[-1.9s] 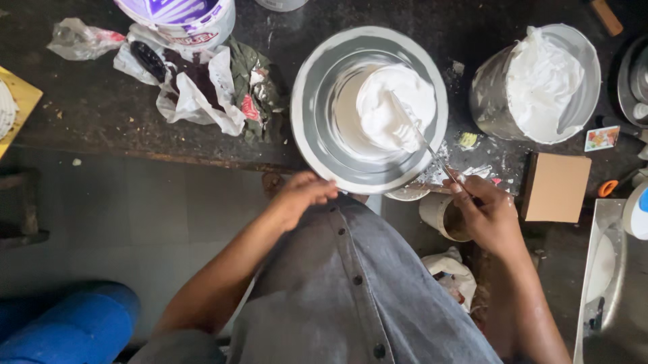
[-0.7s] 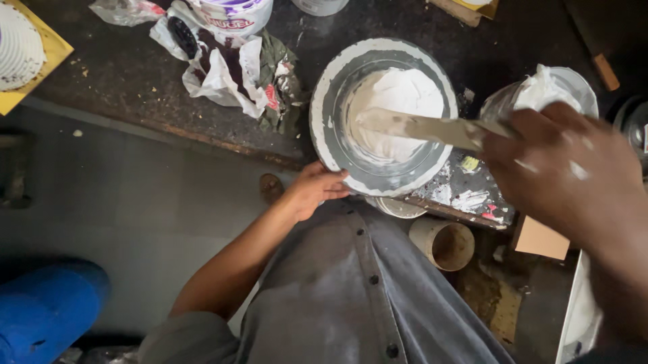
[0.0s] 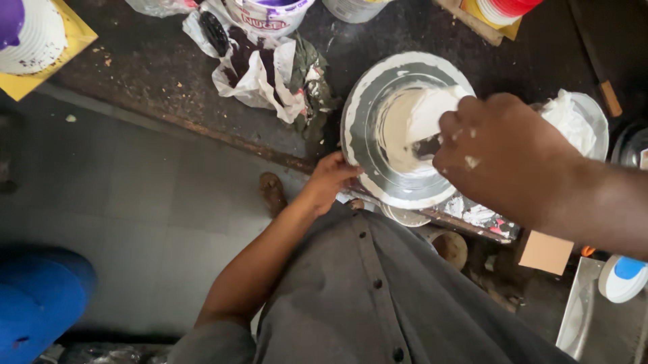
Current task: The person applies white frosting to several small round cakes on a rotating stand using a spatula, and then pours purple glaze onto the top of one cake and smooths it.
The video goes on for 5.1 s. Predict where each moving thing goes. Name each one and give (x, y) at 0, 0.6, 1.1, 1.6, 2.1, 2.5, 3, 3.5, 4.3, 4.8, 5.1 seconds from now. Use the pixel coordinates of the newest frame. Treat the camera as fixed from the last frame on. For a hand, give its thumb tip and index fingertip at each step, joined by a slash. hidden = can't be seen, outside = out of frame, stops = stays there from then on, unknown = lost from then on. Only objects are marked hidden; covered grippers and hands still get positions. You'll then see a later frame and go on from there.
metal icing spatula: (429, 148) (429, 112) (432, 111) (433, 108) (430, 111) (428, 137) (430, 148) (429, 153) hidden hidden hidden
left hand: (360, 169)/(364, 160) (360, 175)/(364, 163) (357, 171)/(360, 158) (360, 174)/(363, 160) (357, 167)/(361, 157) (359, 171)/(363, 161) (334, 135)/(358, 135) (313, 126)/(341, 121) (335, 133)/(367, 141) (338, 142)/(363, 145) (332, 140)/(362, 142)
right hand: (487, 163)/(475, 151) (489, 152)/(472, 135) (496, 154)/(473, 130) (486, 148)/(473, 132) (495, 156)/(459, 127) (483, 155)/(454, 132) (482, 168)/(458, 148) (476, 179)/(450, 162) (480, 177)/(457, 153) (472, 187)/(451, 156) (477, 183)/(450, 156)

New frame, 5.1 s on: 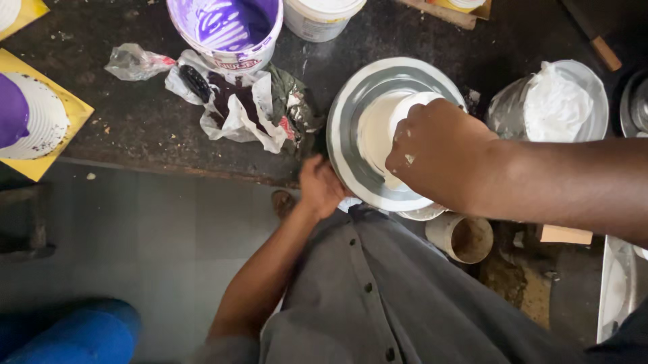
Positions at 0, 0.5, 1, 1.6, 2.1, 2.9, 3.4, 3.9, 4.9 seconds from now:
metal icing spatula: hidden (389, 179) (452, 155) (545, 168) (489, 179) (484, 180) (468, 166) (449, 191) (459, 171)
left hand: (318, 157)/(348, 154) (321, 151)/(350, 154) (325, 130)/(335, 127) (325, 141)/(328, 136) (343, 171)/(343, 165) (340, 177)/(327, 163) (349, 171)/(341, 161) (346, 182)/(344, 184) (369, 214)/(367, 217)
right hand: (449, 182)/(420, 159) (439, 175)/(410, 158) (518, 175)/(492, 166) (560, 219)/(575, 198) (503, 200)/(508, 193) (495, 202)/(501, 197) (474, 202)/(485, 201) (467, 218)/(472, 208) (487, 211)/(488, 197)

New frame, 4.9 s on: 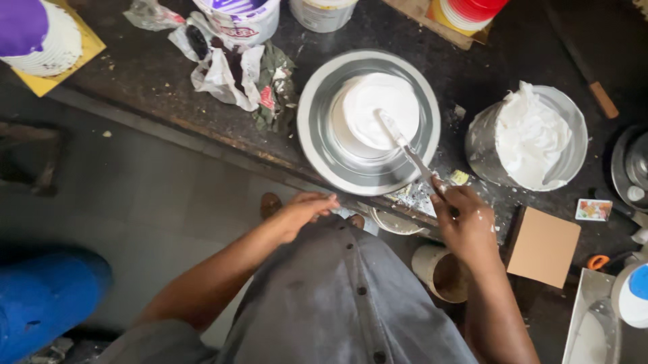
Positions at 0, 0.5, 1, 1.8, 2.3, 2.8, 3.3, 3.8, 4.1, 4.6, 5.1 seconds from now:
round grey cake turntable: (369, 122) (369, 120) (372, 128) (356, 115) (351, 115) (349, 114) (349, 113) (356, 123) (362, 125) stops
small white frosted cake: (378, 113) (377, 111) (381, 120) (370, 106) (366, 108) (365, 110) (363, 108) (367, 117) (373, 118) (375, 126) (376, 118)
metal icing spatula: (412, 155) (413, 154) (416, 162) (384, 128) (345, 131) (336, 131) (328, 124) (322, 122) (336, 125) (325, 75) (343, 124)
left hand: (333, 197)/(333, 204) (323, 182)/(326, 171) (337, 223)/(340, 222) (335, 187)/(344, 183) (264, 130)/(298, 131) (259, 130)/(304, 128) (256, 130)/(299, 122) (280, 133)/(319, 138) (292, 140)/(329, 145) (309, 145)/(322, 150) (304, 141)/(326, 144)
right hand: (435, 197)/(439, 184) (438, 194)/(442, 185) (439, 201)/(446, 196) (431, 145)/(431, 124) (370, 111)/(367, 112) (367, 117)/(359, 118) (365, 116)/(356, 113) (352, 116)/(345, 120) (363, 116)/(354, 118) (377, 79)/(377, 77) (387, 126)/(366, 118)

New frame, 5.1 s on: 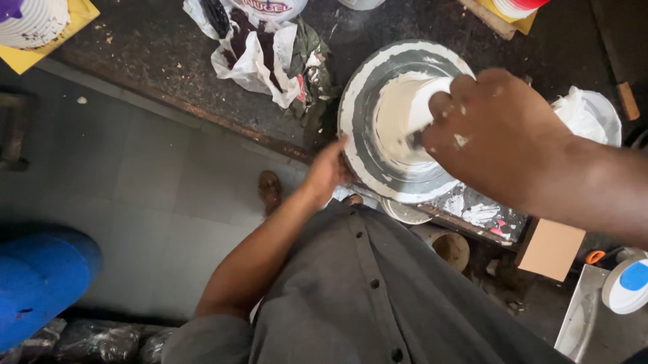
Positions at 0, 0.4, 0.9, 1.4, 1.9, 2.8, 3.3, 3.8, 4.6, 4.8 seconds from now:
metal icing spatula: (416, 140) (418, 125) (420, 122) (421, 122) (417, 132) (415, 126) (423, 107) (423, 103) (419, 139) (421, 136)
left hand: (337, 135)/(357, 138) (346, 145)/(362, 153) (347, 149)/(358, 155) (350, 163)/(363, 170) (304, 127)/(341, 120) (348, 145)/(358, 144) (360, 165)/(367, 161) (364, 177)/(370, 172) (299, 106)/(342, 110) (299, 105)/(342, 110)
right hand: (474, 152)/(445, 137) (463, 135)/(421, 119) (464, 137)/(441, 123) (462, 137)/(433, 122) (463, 146)/(437, 137) (467, 127)/(458, 120) (474, 132)/(458, 117) (472, 124)/(453, 113) (469, 149)/(441, 137) (476, 151)/(434, 137)

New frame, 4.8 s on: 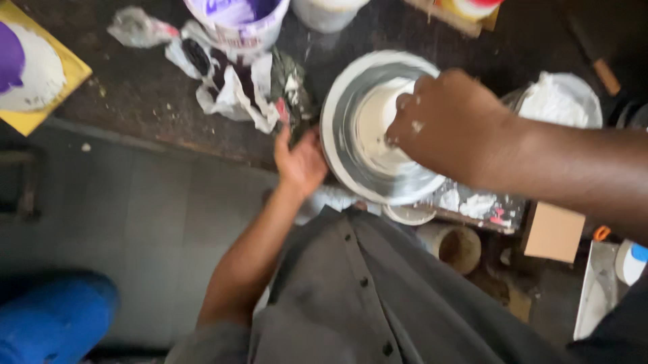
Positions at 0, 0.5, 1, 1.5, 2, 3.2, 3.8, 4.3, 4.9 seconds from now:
round grey cake turntable: (388, 127) (389, 125) (382, 128) (388, 117) (387, 115) (387, 113) (393, 126) stops
small white frosted cake: (397, 119) (405, 122) (399, 125) (405, 112) (405, 108) (404, 109) (412, 121) stops
metal icing spatula: (391, 140) (524, 70) (512, 211) (508, 200) (464, 137) (513, 222) (456, 178) (421, 185) (421, 183)
left hand: (283, 126)/(324, 124) (316, 137)/(327, 134) (319, 125)/(324, 117) (336, 82)/(340, 75) (323, 129)/(310, 120) (395, 193)/(393, 191) (336, 115)/(336, 107) (339, 149)/(339, 140) (338, 147)/(339, 139)
right hand: (443, 146)/(404, 139) (570, 131)/(570, 122) (501, 238)/(507, 242) (497, 230)/(503, 214) (470, 164)/(471, 142) (499, 250)/(511, 241) (448, 212)/(461, 190) (413, 198)/(423, 172) (414, 199)/(424, 171)

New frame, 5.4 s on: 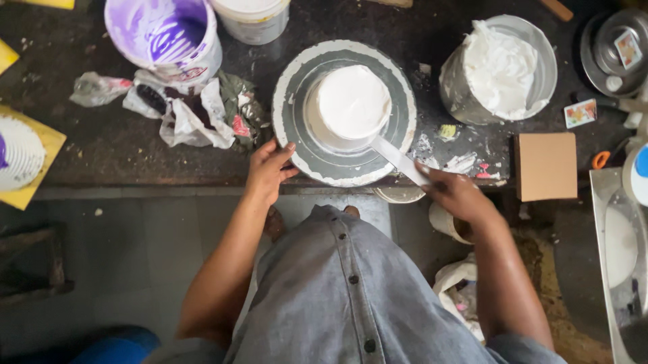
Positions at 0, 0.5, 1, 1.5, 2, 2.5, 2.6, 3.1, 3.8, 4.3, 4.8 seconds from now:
round grey cake turntable: (344, 114) (347, 118) (342, 123) (344, 101) stops
small white frosted cake: (350, 105) (355, 110) (351, 91) stops
metal icing spatula: (402, 163) (487, 138) (505, 62) (492, 59) stops
white serrated triangular scraper: (437, 85) (437, 85) (437, 85) (437, 85) (438, 75) (478, 101) (475, 114) (212, 243) (64, 122) (122, 160) (358, 146)
left hand: (293, 145)/(294, 137) (295, 148)/(297, 140) (284, 149)/(287, 140) (242, 171)/(245, 161) (226, 163)/(227, 155) (247, 151)/(245, 144) (240, 153)/(237, 146) (230, 158)/(232, 152) (216, 134)/(232, 129) (181, 139)/(189, 120) (269, 124)/(246, 86)
right hand: (423, 189)/(417, 164) (493, 175)/(514, 151) (487, 110)/(510, 86) (406, 75)/(415, 61) (412, 91)/(421, 86) (434, 118)/(449, 103) (447, 136)/(461, 123) (345, 190)/(347, 174) (263, 154)/(255, 141) (261, 185)/(263, 177) (402, 178)/(394, 171)

